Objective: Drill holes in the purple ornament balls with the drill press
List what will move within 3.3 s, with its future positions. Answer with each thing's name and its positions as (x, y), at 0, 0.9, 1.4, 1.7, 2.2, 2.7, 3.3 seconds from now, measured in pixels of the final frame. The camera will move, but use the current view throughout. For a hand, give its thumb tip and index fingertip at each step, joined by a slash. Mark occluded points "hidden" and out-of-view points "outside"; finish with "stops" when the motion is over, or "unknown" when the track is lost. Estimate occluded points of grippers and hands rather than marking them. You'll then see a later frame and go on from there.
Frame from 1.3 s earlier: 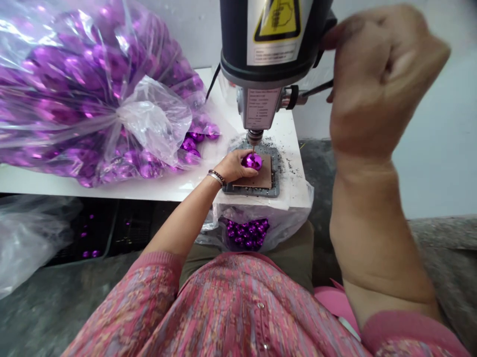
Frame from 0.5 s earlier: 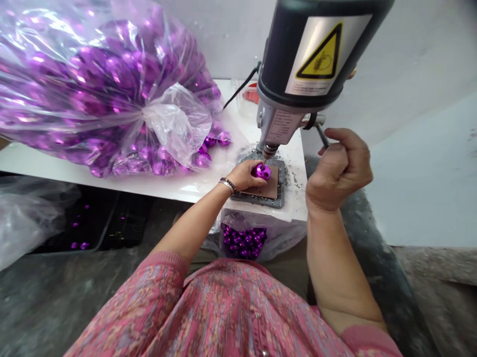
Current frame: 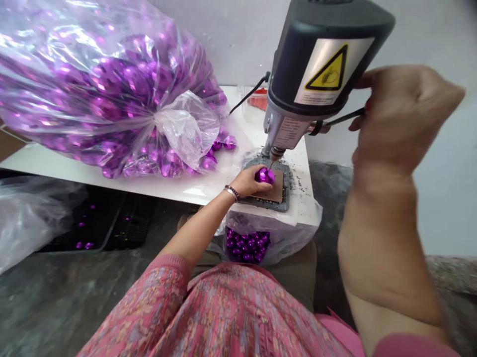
drill press feed lever with red knob: (349, 116) (350, 116) (346, 112) (349, 110) (348, 114) (338, 136) (329, 147)
shiny purple ornament ball: hidden (239, 162) (256, 172) (260, 173) (266, 175) stops
left hand: (269, 191)/(269, 173) (238, 157)/(240, 150) (265, 178)/(262, 169) (265, 181)/(263, 172) (265, 185)/(266, 173) (268, 186)/(268, 173) (267, 186)/(268, 169)
right hand: (375, 84)/(342, 89) (389, 64)/(345, 83) (388, 54)/(349, 79) (387, 48)/(355, 81) (395, 49)/(354, 80) (357, 129)/(331, 121) (341, 152)/(324, 140)

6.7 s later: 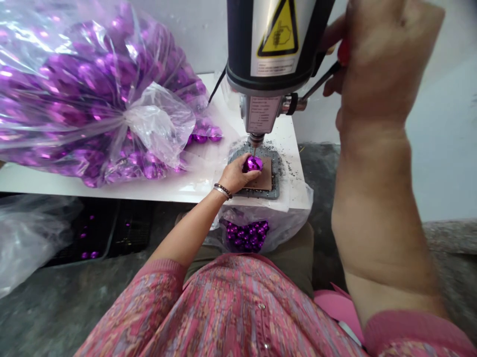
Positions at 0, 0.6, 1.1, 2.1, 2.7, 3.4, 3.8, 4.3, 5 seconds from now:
drill press feed lever with red knob: (323, 79) (310, 121) (317, 104) (319, 91) (319, 95) (321, 94) (317, 100) (310, 116) (313, 111)
shiny purple ornament ball: hidden hidden hidden (208, 142) (237, 166) (249, 164) (254, 164) stops
left hand: (257, 173)/(254, 158) (257, 173)/(253, 156) (258, 173)/(255, 158) (215, 147)/(213, 139) (240, 174)/(239, 155) (247, 173)/(250, 156) (253, 175)/(255, 156) stops
right hand: outside/(326, 46) (319, 128)/(314, 92) (350, 74)/(314, 74) (355, 38)/(313, 67) (356, 34)/(318, 73) (359, 28)/(327, 77) (348, 56)/(313, 84) (318, 124)/(302, 104) (341, 91)/(312, 89)

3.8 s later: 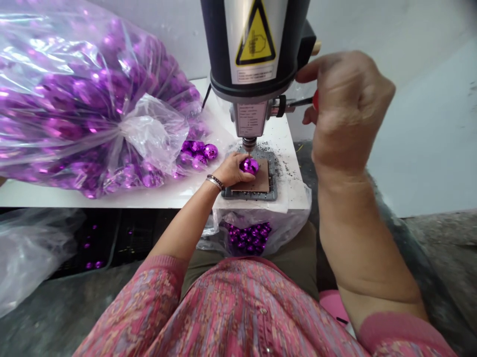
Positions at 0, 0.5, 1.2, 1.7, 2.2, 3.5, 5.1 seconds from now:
drill press feed lever with red knob: (303, 102) (298, 118) (301, 113) (309, 92) (314, 93) (304, 101) (309, 84)
shiny purple ornament ball: (250, 167) (251, 168) (252, 168) (241, 194) (224, 208) hidden hidden
shiny purple ornament ball: (211, 152) (211, 152) (211, 152) (211, 152) (211, 152) (214, 150) (251, 167)
left hand: (250, 178)/(252, 158) (251, 178)/(252, 158) (252, 180)/(254, 160) (243, 211)/(241, 181) (212, 208)/(230, 199) (215, 147)/(207, 149) (253, 176)/(252, 159)
right hand: (328, 58)/(298, 87) (307, 125)/(290, 107) (325, 93)/(298, 92) (342, 20)/(308, 58) (339, 43)/(311, 60) (323, 53)/(299, 85) outside/(310, 51)

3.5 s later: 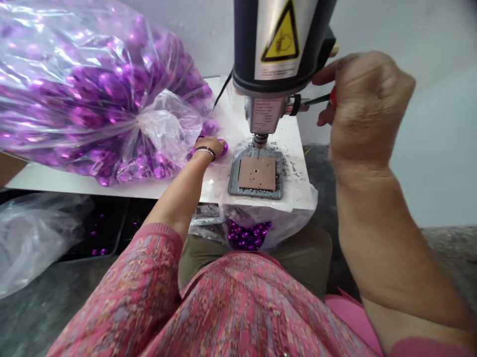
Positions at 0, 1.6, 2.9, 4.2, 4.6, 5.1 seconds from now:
drill press feed lever with red knob: (319, 99) (325, 83) (309, 121) (315, 106) stops
shiny purple ornament ball: (222, 147) (258, 165) (259, 165) hidden hidden hidden
shiny purple ornament ball: hidden (214, 160) (214, 160) hidden (243, 162) (251, 164)
left hand: (224, 143)/(215, 146) (260, 173)/(260, 157) (262, 175)/(262, 160) unknown
right hand: (342, 53)/(315, 84) outside/(329, 51) (321, 126)/(316, 136) (352, 60)/(328, 98) (348, 53)/(328, 94) (347, 60)/(329, 96)

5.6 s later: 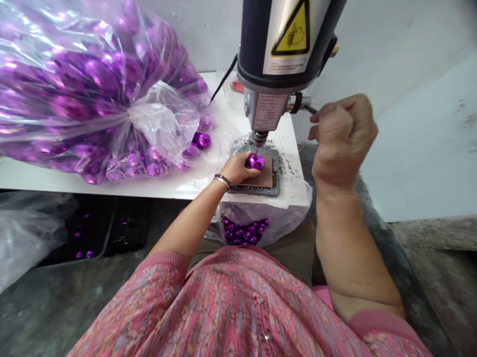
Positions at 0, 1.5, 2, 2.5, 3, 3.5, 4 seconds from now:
drill press feed lever with red knob: (314, 111) (318, 101) (317, 101) (319, 98) (326, 82) (325, 83) (313, 110)
shiny purple ornament ball: (255, 163) (242, 218) hidden hidden hidden hidden hidden
shiny purple ornament ball: (203, 141) hidden (212, 143) (245, 161) (253, 161) stops
right hand: (329, 102)/(324, 121) (362, 54)/(329, 87) (362, 51)/(324, 99) (359, 45)/(329, 84) outside/(340, 51) outside/(343, 51) (331, 100)/(326, 123)

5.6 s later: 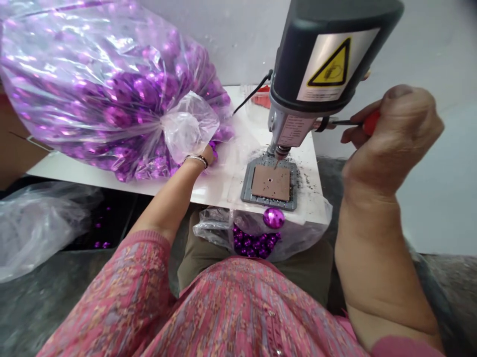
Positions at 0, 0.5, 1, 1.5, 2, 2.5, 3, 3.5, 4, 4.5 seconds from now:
drill press feed lever with red knob: (349, 123) (351, 120) (356, 105) (359, 106) (342, 132) (337, 138) (348, 123) stops
shiny purple ornament ball: (213, 151) (253, 164) (270, 172) (281, 173) (278, 174) (275, 175) (269, 181) (276, 207) hidden hidden
shiny purple ornament ball: hidden hidden hidden hidden hidden hidden hidden (217, 151) (244, 164) (261, 172)
left hand: (216, 159)/(217, 150) (248, 161)/(251, 156) (266, 180)/(266, 165) (272, 182)/(274, 169) (274, 183)/(275, 168) (275, 184)/(276, 170) (262, 194)/(272, 174) (219, 161)/(220, 152) (248, 159)/(250, 154) (265, 179)/(266, 166)
right hand: (401, 83)/(361, 119) (401, 80)/(362, 114) (422, 28)/(391, 67) (426, 23)/(384, 75) (357, 130)/(348, 149) (343, 153)/(332, 158) (405, 78)/(372, 113) (404, 85)/(368, 120) (395, 93)/(370, 118) (390, 93)/(375, 118)

